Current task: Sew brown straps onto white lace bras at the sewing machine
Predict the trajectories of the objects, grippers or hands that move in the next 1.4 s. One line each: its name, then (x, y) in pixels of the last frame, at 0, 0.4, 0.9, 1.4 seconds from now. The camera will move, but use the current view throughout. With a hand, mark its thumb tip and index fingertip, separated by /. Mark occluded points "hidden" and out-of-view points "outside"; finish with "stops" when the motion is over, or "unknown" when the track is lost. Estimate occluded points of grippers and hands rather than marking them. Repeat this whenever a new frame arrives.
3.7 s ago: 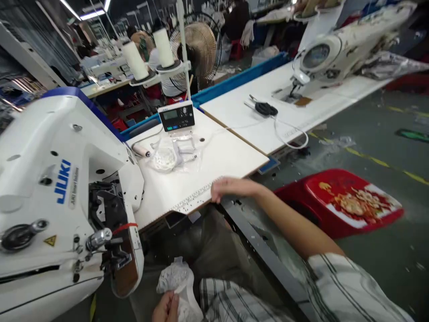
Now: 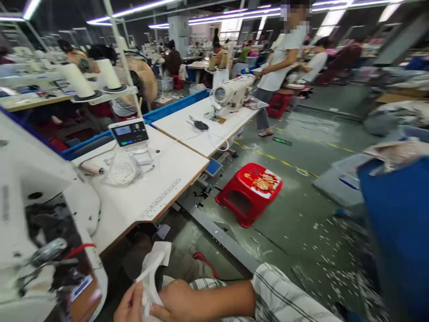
white lace bra: (151, 277) (155, 284) (161, 275) (158, 278)
right hand: (150, 321)/(160, 313) outside/(167, 317) (180, 293)/(178, 290) (185, 289)/(185, 283)

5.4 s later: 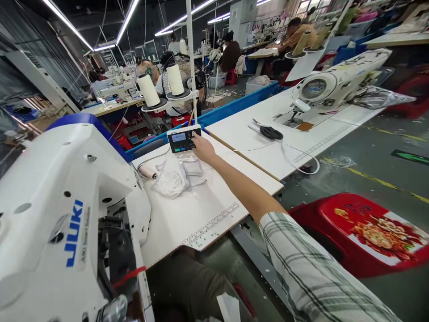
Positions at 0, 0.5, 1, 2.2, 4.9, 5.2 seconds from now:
right hand: (194, 148)/(191, 140) (199, 147)/(193, 144) (198, 146)/(193, 143) outside outside/(164, 315) outside

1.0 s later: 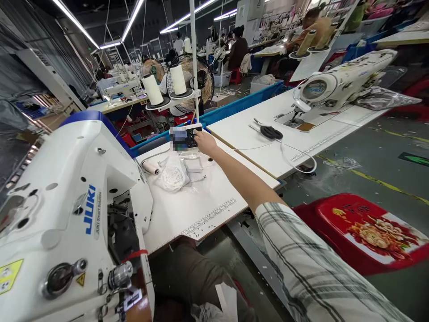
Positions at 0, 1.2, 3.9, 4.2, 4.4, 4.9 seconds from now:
white lace bra: (221, 305) outside outside outside outside outside
left hand: (195, 306)/(193, 295) outside unknown
right hand: (200, 143)/(195, 140) (149, 319)/(167, 313) (152, 298)/(164, 288) (148, 313)/(159, 306) outside/(161, 321) outside

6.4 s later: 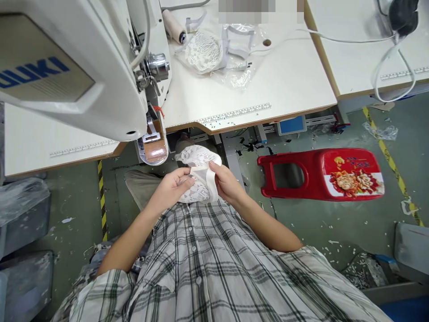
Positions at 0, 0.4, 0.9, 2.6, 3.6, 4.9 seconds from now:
white lace bra: (199, 175) (203, 170) (205, 172) outside hidden hidden
left hand: (196, 179)/(198, 171) (200, 181)/(201, 179) (206, 182)/(210, 180) outside unknown
right hand: (207, 161)/(196, 165) (210, 159)/(211, 168) (213, 156)/(216, 165) unknown

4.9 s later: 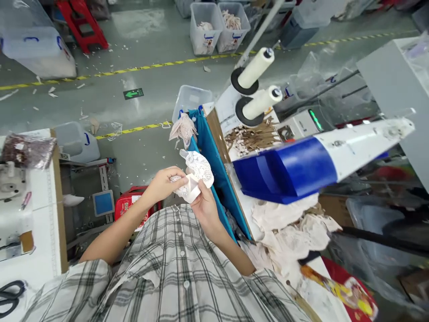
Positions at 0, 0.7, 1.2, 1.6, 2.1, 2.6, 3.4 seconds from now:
white lace bra: (193, 177) (151, 99) (85, 41) outside outside outside outside
left hand: (189, 180)/(187, 182) (146, 92)/(148, 100) (80, 29)/(83, 36) outside outside outside outside
right hand: (200, 179)/(195, 172) (159, 96)/(157, 108) (88, 41)/(97, 49) outside outside outside outside

